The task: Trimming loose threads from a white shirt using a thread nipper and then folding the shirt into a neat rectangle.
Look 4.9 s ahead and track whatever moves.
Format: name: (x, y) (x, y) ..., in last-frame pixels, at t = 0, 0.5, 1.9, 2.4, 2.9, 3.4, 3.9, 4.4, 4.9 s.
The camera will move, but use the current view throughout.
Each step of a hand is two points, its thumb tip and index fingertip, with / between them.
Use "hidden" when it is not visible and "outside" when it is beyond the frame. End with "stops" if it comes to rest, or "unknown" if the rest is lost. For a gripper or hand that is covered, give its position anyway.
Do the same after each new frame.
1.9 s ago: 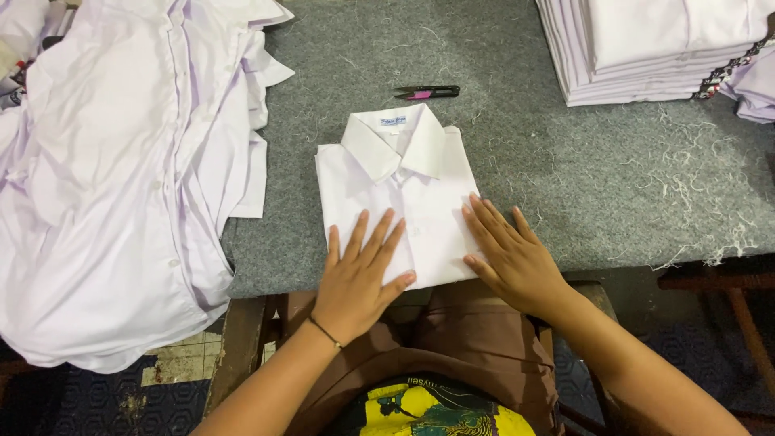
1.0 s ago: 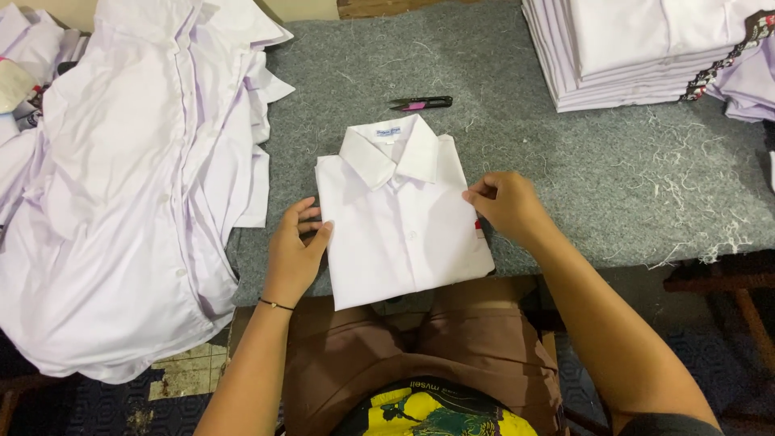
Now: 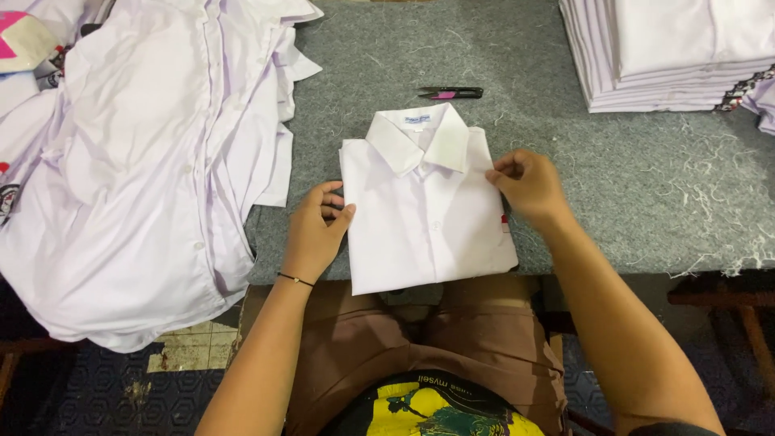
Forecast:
left hand: (351, 206)/(338, 188) (352, 207)/(337, 188) (385, 218)/(364, 183) (391, 188)/(377, 156) (363, 165)/(347, 125) (354, 241)/(328, 206) (394, 290)/(392, 255) (449, 245)/(450, 201) (448, 183)/(438, 164)
right hand: (492, 175)/(495, 170) (494, 179)/(496, 180) (460, 203)/(487, 169) (437, 247)/(449, 199) (440, 248)/(451, 202) (483, 275)/(485, 226) (492, 291)/(481, 269) (495, 278)/(485, 248) (507, 272)/(497, 259)

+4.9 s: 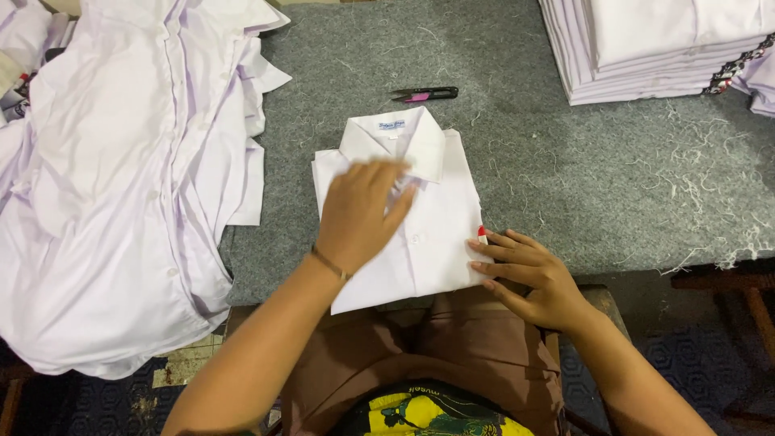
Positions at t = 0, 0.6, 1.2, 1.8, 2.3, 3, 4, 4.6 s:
left hand: (416, 193)/(406, 173) (408, 145)/(399, 149) (400, 163)/(403, 134) (386, 190)/(398, 164) (388, 205)/(392, 180) (386, 207)/(391, 172) (387, 206)/(391, 171) (386, 222)/(378, 176)
right hand: (483, 282)/(472, 269) (486, 277)/(472, 265) (466, 181)/(451, 171) (403, 154)/(394, 137) (373, 177)/(351, 162) (354, 116)/(333, 115) (363, 118)/(344, 111) (392, 197)/(385, 150)

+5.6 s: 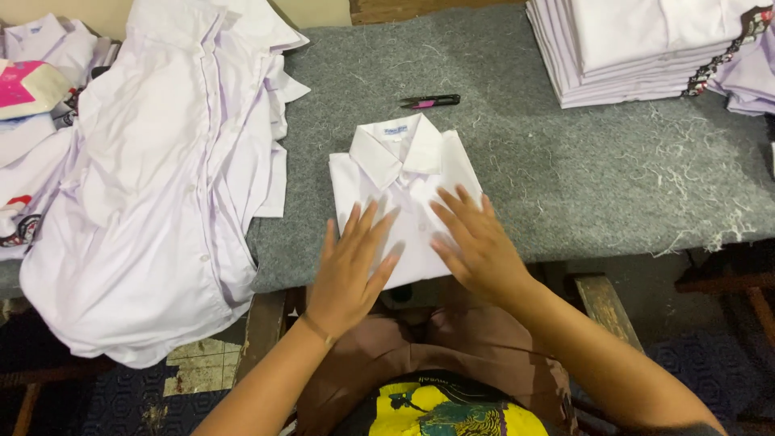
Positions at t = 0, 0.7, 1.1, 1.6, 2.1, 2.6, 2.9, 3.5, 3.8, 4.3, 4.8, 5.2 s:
folded white collared shirt: (409, 206) (409, 206) (410, 208) (412, 202) (457, 205) (460, 201) (460, 201) (459, 206) (459, 205) (467, 200) (495, 159) (534, 113)
left hand: (399, 259)/(396, 216) (336, 243)/(318, 212) (327, 211)/(319, 200) (351, 189)/(348, 183) (395, 195)/(375, 164) (449, 215)/(426, 173) (383, 216)/(367, 189) (395, 200)/(373, 184) (391, 188)/(381, 180) (406, 168)/(394, 159) (406, 122)/(436, 132) (477, 54)/(505, 65)
right hand: (433, 246)/(431, 209) (509, 204)/(509, 185) (478, 178)/(478, 180) (464, 169)/(458, 160) (526, 187)/(532, 158) (477, 218)/(485, 175) (532, 200)/(545, 170) (532, 181)/(531, 176) (524, 179)/(523, 177) (536, 170)/(520, 165) (609, 104)/(564, 103) (635, 78)/(581, 98)

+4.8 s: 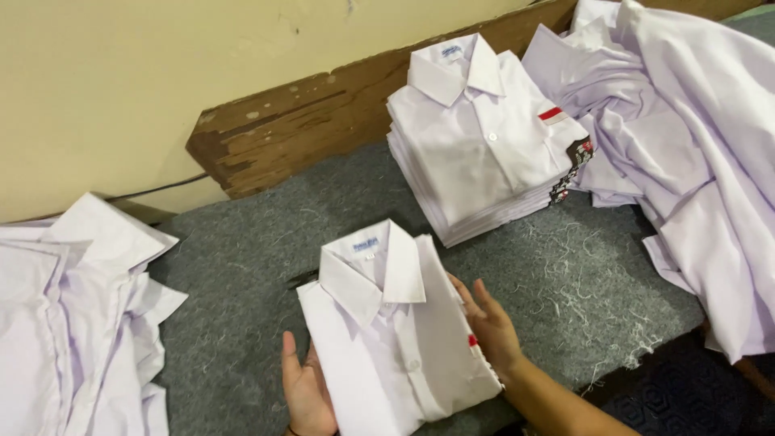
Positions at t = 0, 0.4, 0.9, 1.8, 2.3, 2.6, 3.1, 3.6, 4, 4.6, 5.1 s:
folded white collared shirt: (394, 339) (412, 295) (494, 136) (487, 120) (476, 127) stops
unbuttoned white shirt: (36, 351) (36, 351) (36, 351) (36, 351) (36, 351) (36, 351) (36, 351) (36, 351) (36, 351) (36, 351) outside
left hand: (286, 335)/(328, 317) (326, 281)/(367, 262) (395, 116)/(398, 96) (418, 114)/(393, 75) (461, 79)/(450, 60) (458, 87)/(445, 75) (476, 170)/(470, 116) (399, 276)/(405, 250) (280, 408)/(293, 369) (12, 424)/(17, 398) (51, 371)/(43, 372)
right hand: (478, 280)/(441, 272) (492, 253)/(454, 265) (572, 88)/(560, 66) (542, 62)/(542, 36) (467, 97)/(474, 67) (463, 100)/(469, 77) (474, 180)/(485, 118) (468, 255)/(483, 204) (329, 393)/(309, 358) (105, 380)/(100, 372) (47, 324)/(72, 298)

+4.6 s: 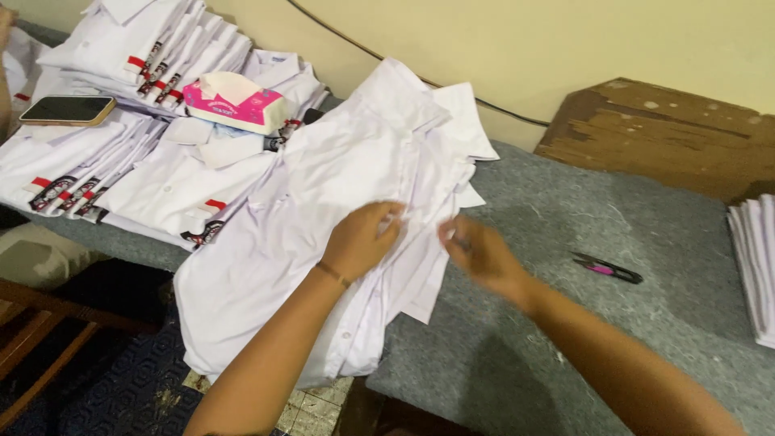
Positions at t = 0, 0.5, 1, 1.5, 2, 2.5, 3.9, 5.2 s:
unbuttoned white shirt: (321, 230) (321, 242) (321, 242) (340, 284) (345, 318) (363, 351) hidden outside
left hand: (399, 224)/(402, 208) (402, 203)/(391, 198) (414, 217)/(410, 224) (498, 367)/(479, 360) (516, 385)/(498, 266) (506, 360)/(543, 357) outside (592, 382)/(597, 373)
right hand: (447, 242)/(441, 232) (420, 171)/(432, 164) (429, 161)/(426, 173) (466, 226)/(471, 209) (501, 354)/(487, 342) (511, 346)/(526, 273) outside outside

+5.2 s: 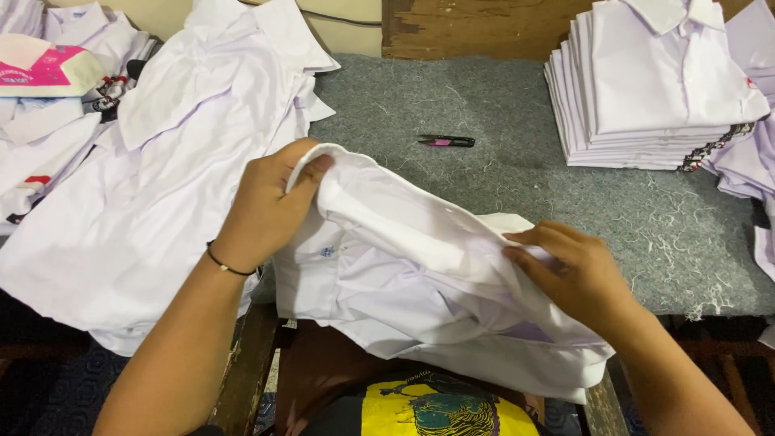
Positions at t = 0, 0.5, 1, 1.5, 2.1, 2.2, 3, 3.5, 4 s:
unbuttoned white shirt: (430, 285) (379, 267) (432, 295) (461, 254) (467, 244) (457, 239) stops
left hand: (324, 166)/(333, 161) (242, 168)/(262, 149) (217, 221)/(228, 234) (309, 155)/(290, 160) (335, 161)/(318, 122) (358, 160)/(357, 123) (399, 210)/(383, 179) (388, 203)/(384, 177) (388, 206)/(384, 179)
right hand: (514, 254)/(515, 244) (535, 362)/(536, 352) (715, 290)/(706, 297) (681, 174)/(684, 190) (633, 179)/(656, 182) (601, 178)/(614, 169) (577, 220)/(595, 193) (394, 238)/(397, 201) (585, 224)/(606, 198)

